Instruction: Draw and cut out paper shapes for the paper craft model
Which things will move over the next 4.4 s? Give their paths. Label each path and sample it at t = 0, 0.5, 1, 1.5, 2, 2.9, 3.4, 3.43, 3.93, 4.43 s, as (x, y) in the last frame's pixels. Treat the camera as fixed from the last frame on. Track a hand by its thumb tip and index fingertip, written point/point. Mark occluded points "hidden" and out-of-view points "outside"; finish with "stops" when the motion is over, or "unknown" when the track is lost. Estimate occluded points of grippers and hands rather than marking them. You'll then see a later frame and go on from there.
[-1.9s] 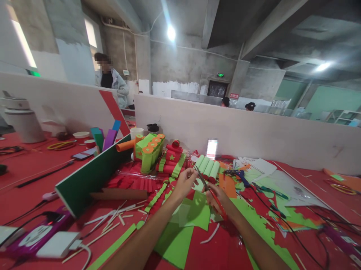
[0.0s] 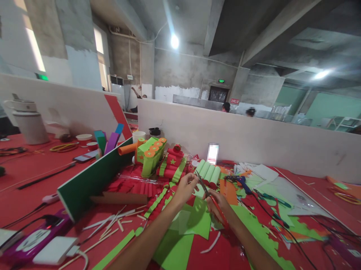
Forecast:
scissors with red and yellow handles: (208, 193) (207, 192) (208, 192) (208, 192) (208, 192) (207, 192) (206, 192) (206, 192) (206, 192) (218, 186)
right hand: (205, 197)/(205, 202) (207, 196)/(203, 199) (208, 196)/(204, 201) (207, 196)/(207, 202) (207, 196)/(207, 203) (205, 195)/(205, 203) (206, 196)/(206, 203) (206, 196)/(206, 203) (205, 196)/(205, 204) (213, 186)/(213, 194)

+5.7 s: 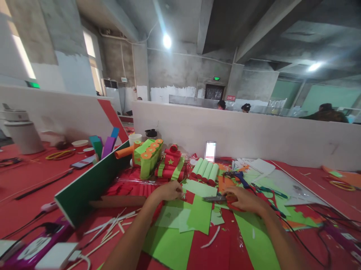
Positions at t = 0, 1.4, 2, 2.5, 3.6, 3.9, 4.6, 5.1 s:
scissors with red and yellow handles: (222, 199) (239, 193) (246, 196) (251, 204) (259, 208) stops
pale green paper strip: (200, 188) (200, 188) (200, 188) (203, 183) (218, 214) (216, 214) (213, 214) (213, 214)
left hand: (183, 196)/(180, 201) (203, 225)/(204, 197) (204, 211)/(206, 199) (200, 199)/(199, 194) (207, 221)/(210, 214) unknown
right hand: (235, 204)/(221, 198) (243, 203)/(234, 195) (248, 206)/(239, 198) (246, 206)/(241, 201) (248, 199)/(249, 205) (238, 190)/(236, 189) (215, 191)/(211, 186) (217, 182)/(216, 178)

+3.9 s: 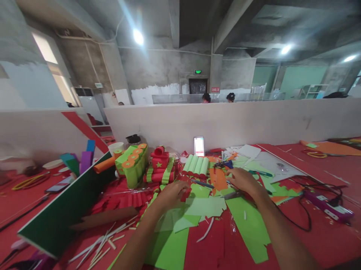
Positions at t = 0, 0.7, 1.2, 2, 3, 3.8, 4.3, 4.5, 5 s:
pale green paper strip: (208, 206) (204, 207) (204, 207) (204, 207) (206, 206) (198, 195) (195, 199) (193, 202) (193, 202)
blue pen: (205, 184) (205, 184) (203, 180) (201, 184) (207, 175) (207, 180) (198, 190) stops
right hand: (227, 179)/(226, 178) (206, 184)/(202, 180) (205, 176)/(204, 172) (197, 189)/(197, 185) (210, 171)/(216, 174) (206, 179)/(206, 181) (195, 189)/(196, 191) (193, 192)/(193, 193) (194, 193)/(196, 193)

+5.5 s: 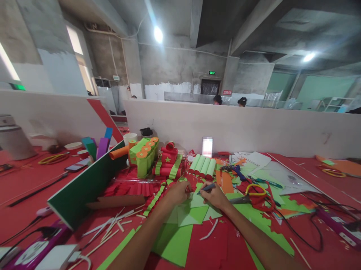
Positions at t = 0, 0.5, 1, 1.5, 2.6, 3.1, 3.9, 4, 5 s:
blue pen: (207, 188) (207, 189) (206, 191) (206, 191) (206, 190) (208, 189) (207, 188) (208, 188) (212, 182)
right hand: (201, 193)/(202, 193) (201, 194)/(201, 195) (201, 196)/(201, 198) (202, 195)/(202, 196) (199, 194)/(199, 196) (203, 195)/(203, 196) (202, 193)/(202, 193) (202, 194)/(202, 194) (205, 183)/(206, 184)

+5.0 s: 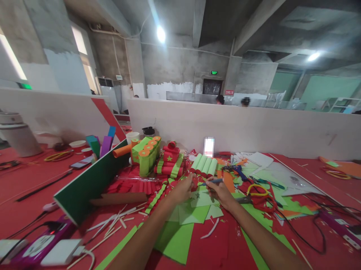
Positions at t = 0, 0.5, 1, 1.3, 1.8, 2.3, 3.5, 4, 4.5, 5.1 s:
scissors with red and yellow handles: (250, 199) (250, 199) (250, 199) (250, 199) (250, 199) (250, 199) (247, 193) (234, 171) (225, 178) (220, 190)
pale green paper strip: (203, 200) (203, 200) (203, 200) (203, 200) (203, 200) (208, 197) (210, 191) (206, 166) (208, 173) (209, 196)
right hand: (206, 182)/(207, 184) (206, 182)/(207, 184) (205, 184)/(204, 184) (206, 182)/(205, 185) (205, 188)/(202, 186) (215, 182)/(213, 182) (262, 202)/(249, 193) (227, 179)/(227, 175) (210, 182)/(216, 181) (215, 201)/(212, 192)

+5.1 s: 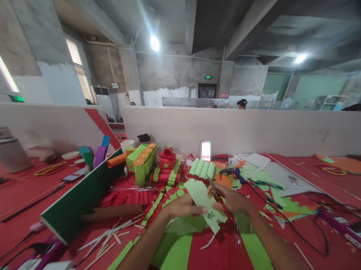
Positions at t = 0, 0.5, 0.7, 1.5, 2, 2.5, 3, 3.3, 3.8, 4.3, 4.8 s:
scissors with red and yellow handles: (217, 197) (223, 177) (216, 181) (202, 192) (202, 191) (203, 191) (201, 192) (201, 191) (200, 192) stops
pale green paper strip: (205, 203) (188, 179) (183, 177) (172, 176) (176, 176) stops
left hand: (209, 213)/(207, 209) (196, 184)/(195, 195) (193, 181)/(193, 183) (188, 174)/(192, 180) (191, 178)/(193, 187) stops
right hand: (214, 208)/(209, 198) (220, 182)/(214, 182) (218, 183)/(208, 187) (200, 197)/(201, 202) (200, 195)/(199, 200) (200, 197)/(204, 204) (199, 196)/(205, 204) (199, 196)/(204, 204) (199, 198)/(202, 202) (198, 198)/(204, 206) (198, 198)/(203, 206)

